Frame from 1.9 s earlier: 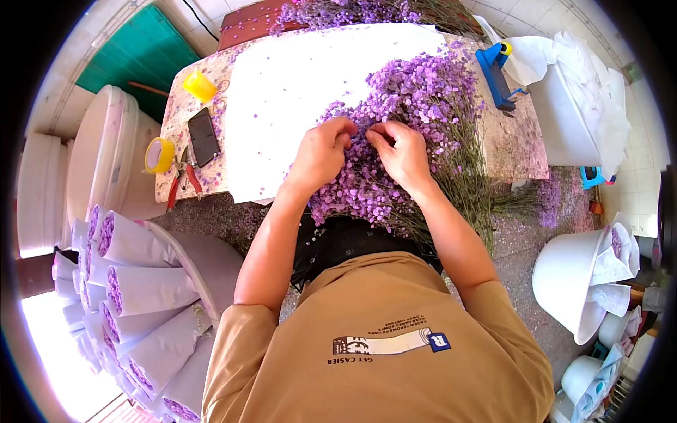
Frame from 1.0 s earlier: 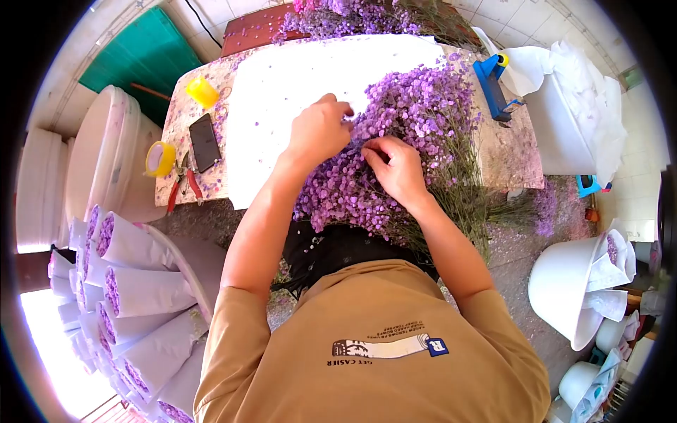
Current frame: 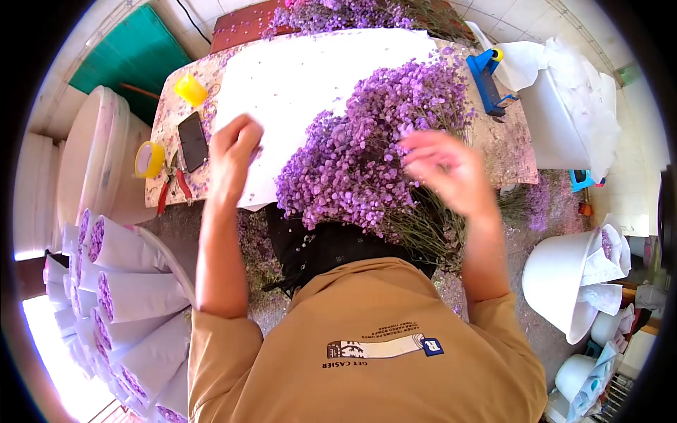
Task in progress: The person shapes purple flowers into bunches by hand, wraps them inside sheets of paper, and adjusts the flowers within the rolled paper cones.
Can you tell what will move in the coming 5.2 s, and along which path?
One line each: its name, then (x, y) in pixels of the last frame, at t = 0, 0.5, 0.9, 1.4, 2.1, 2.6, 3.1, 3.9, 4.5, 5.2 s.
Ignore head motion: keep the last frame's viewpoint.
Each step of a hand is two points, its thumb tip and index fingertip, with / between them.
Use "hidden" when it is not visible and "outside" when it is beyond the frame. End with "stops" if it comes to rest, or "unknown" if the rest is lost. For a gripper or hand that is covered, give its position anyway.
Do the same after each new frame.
bunch of purple baby's breath flowers: (381, 151) (380, 155) (461, 171) (445, 201) (447, 199) (444, 197) (451, 198) (448, 197) (452, 200) (454, 203)
left hand: (261, 132)/(262, 137) (350, 206)/(340, 181) (422, 239)/(430, 207) (362, 216)/(363, 203) (380, 194)/(379, 189) (377, 183)/(378, 183) (411, 181)/(416, 174) (419, 179)/(427, 181) (441, 188)/(448, 187) (438, 174)/(442, 173)
right hand: (414, 167)/(410, 139) (417, 109)/(413, 111) (501, 226)/(513, 170) (466, 242)/(486, 216) (467, 232)/(483, 211) (467, 231)/(485, 207) (465, 230)/(484, 205) (465, 232)/(483, 207) (461, 230)/(479, 200) (462, 228)/(478, 198)

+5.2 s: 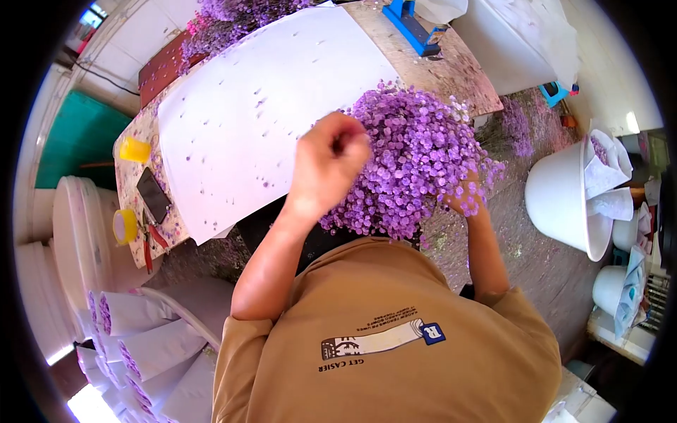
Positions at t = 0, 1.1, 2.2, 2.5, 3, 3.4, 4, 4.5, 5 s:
left hand: (359, 142)/(363, 138) (378, 166)/(388, 157) (383, 172)/(385, 156) (381, 165)/(387, 156) (386, 154)/(378, 151) (394, 157)/(395, 151) (367, 120)/(380, 137) (382, 148)/(380, 143) (313, 103)/(330, 119)
right hand: (427, 184)/(434, 147) (422, 193)/(437, 147) (419, 195)/(440, 151) (423, 197)/(431, 154) (422, 191)/(428, 153) (421, 192)/(433, 147) (429, 190)/(435, 149) (424, 194)/(440, 146) (427, 196)/(438, 151)

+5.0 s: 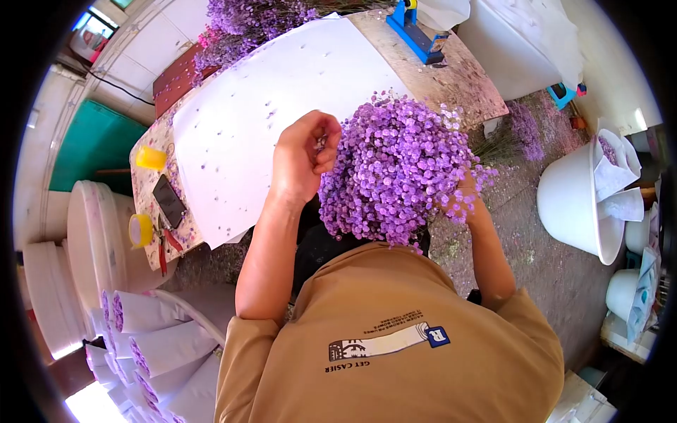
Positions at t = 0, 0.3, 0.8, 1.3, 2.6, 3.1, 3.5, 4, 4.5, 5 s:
left hand: (317, 115)/(333, 129) (355, 127)/(354, 122) (355, 77)/(364, 90) (391, 76)/(396, 92) (439, 122)/(436, 116) (447, 145)/(448, 142) (452, 142)/(449, 140) (442, 158)/(439, 153) (448, 195)/(446, 188) (435, 200)/(444, 192)
right hand: (434, 202)/(443, 157) (436, 201)/(449, 156) (427, 203)/(446, 161) (424, 198)/(429, 161) (417, 196)/(424, 160) (415, 194)/(423, 158) (413, 194)/(421, 155) (415, 195)/(421, 158) (413, 197)/(425, 155) (414, 198)/(420, 156)

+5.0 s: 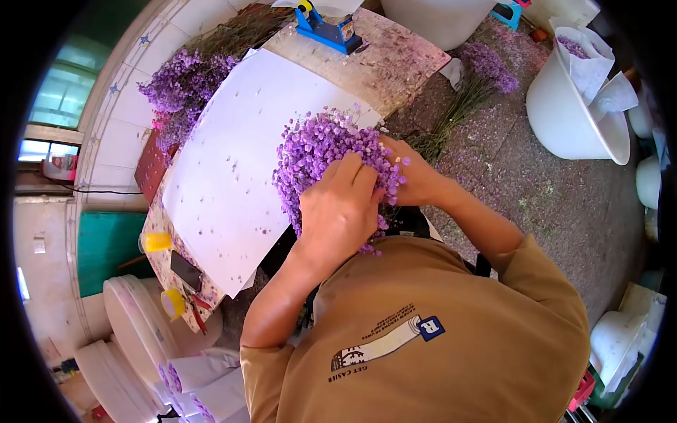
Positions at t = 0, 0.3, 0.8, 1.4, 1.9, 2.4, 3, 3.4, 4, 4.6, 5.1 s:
bunch of purple baby's breath flowers: (338, 182) (338, 181) (339, 182) (338, 181) (338, 183) (351, 171) (375, 126) (281, 177) (286, 186) (288, 179) (288, 179)
left hand: (375, 192)/(375, 182) (368, 182)/(368, 179) (376, 151)/(378, 146) (377, 152)/(380, 144) (389, 155)/(390, 150) (278, 252)/(276, 239) (339, 210)/(332, 182) (237, 235)/(217, 220) (253, 286)/(245, 280) (281, 245)/(275, 248) (267, 265)/(267, 262)
right hand: (374, 192)/(359, 152) (374, 191)/(360, 148) (372, 199)/(361, 147) (372, 199)/(360, 147) (374, 195)/(363, 144) (388, 179)/(377, 147) (421, 150)/(415, 115) (305, 225)/(272, 150) (308, 206)/(276, 151) (306, 273)/(293, 272) (284, 219)/(271, 212)

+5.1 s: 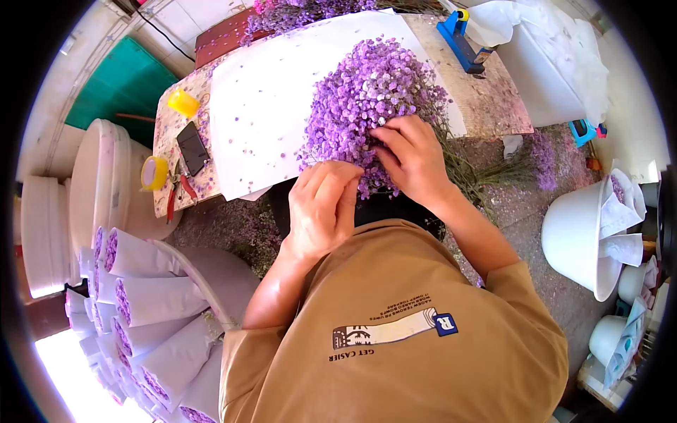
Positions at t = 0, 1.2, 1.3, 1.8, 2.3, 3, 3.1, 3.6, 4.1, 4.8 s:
left hand: (352, 176)/(358, 173) (357, 152)/(352, 150) (358, 151)/(354, 150) (353, 147)/(353, 140) (353, 152)/(350, 147) (348, 149)/(347, 143) (346, 153)/(345, 143) (310, 147)/(311, 148) (337, 162)/(329, 162) (341, 166)/(342, 161)
right hand: (380, 149)/(378, 135) (375, 148)/(379, 145) (376, 147)/(381, 144) (374, 153)/(378, 149) (372, 155)/(376, 151) (372, 159)/(374, 152) (372, 160)/(373, 153) (371, 156)/(375, 150) (371, 151)/(374, 147) (361, 154)/(365, 132)

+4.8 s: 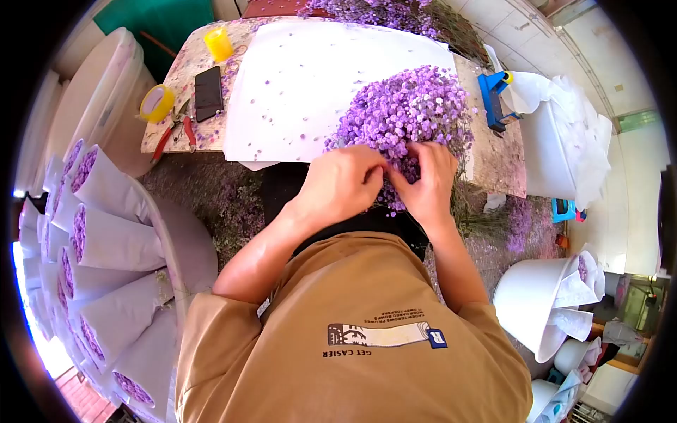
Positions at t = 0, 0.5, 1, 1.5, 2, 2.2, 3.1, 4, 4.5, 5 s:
left hand: (383, 169)/(381, 165) (384, 164)/(381, 157) (391, 148)/(389, 143) (368, 114)/(371, 134) (380, 149)/(371, 141) (369, 145)/(370, 145) (376, 139)/(380, 138) (383, 151)/(386, 143) (389, 147)/(388, 143) (401, 142)/(400, 135)
right hand: (395, 165)/(410, 147) (411, 149)/(421, 148) (410, 152)/(420, 150) (408, 154)/(420, 153) (410, 154)/(415, 146) (409, 155)/(418, 150) (404, 157)/(417, 153) stops

